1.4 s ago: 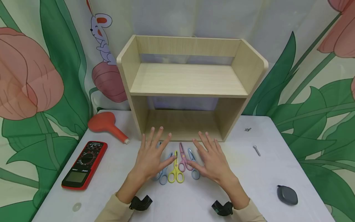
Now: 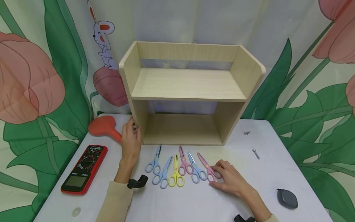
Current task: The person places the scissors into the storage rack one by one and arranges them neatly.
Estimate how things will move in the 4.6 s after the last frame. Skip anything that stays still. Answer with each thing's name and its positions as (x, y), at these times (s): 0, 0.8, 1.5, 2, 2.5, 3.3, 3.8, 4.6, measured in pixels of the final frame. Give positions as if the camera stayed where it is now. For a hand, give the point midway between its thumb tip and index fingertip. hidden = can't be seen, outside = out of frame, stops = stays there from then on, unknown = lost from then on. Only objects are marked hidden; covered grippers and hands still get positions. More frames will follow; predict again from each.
pink scissors: (209, 168) (195, 143) (163, 89) (146, 84) stops
right hand: (212, 176) (198, 154) (164, 98) (145, 93) (144, 93) (153, 147) (155, 166) (155, 168)

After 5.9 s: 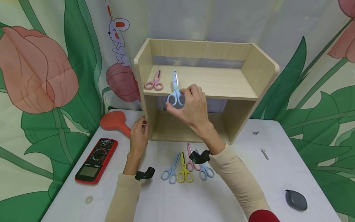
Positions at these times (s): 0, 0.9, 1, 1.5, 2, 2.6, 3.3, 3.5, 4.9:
blue scissors: (176, 92) (171, 82) stops
blue scissors: (172, 170) (172, 170) (172, 170) (172, 170) (172, 170) (172, 170) (171, 162) (171, 161) (191, 87)
right hand: (176, 99) (171, 87) (171, 87) (172, 88) (174, 138) (175, 179) (173, 169) (174, 168) (192, 94)

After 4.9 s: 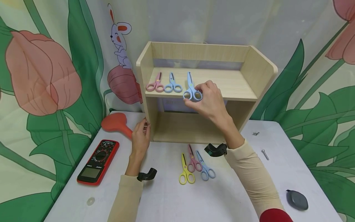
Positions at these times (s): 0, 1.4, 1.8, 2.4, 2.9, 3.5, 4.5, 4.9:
yellow scissors: (186, 171) (186, 171) (186, 171) (186, 171) (185, 172) (182, 173) (203, 112) (211, 86)
right hand: (193, 96) (197, 100) (193, 129) (190, 170) (189, 184) (187, 181) (204, 123) (213, 93)

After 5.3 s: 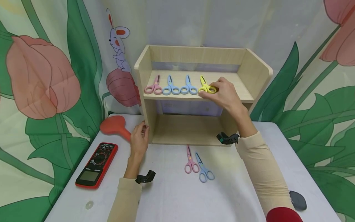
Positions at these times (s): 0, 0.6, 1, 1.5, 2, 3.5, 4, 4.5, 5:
pink scissors: (190, 161) (190, 161) (190, 161) (190, 161) (190, 161) (223, 86) stops
right hand: (207, 91) (211, 94) (200, 135) (191, 166) (192, 171) (224, 92) (224, 90) (221, 113) (208, 158)

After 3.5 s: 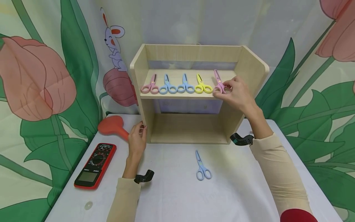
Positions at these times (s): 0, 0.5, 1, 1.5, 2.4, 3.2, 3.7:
blue scissors: (201, 168) (201, 168) (201, 168) (201, 168) (202, 148) (239, 98) (236, 86)
right hand: (221, 90) (221, 88) (218, 111) (206, 156) (204, 158) (240, 104) (239, 91)

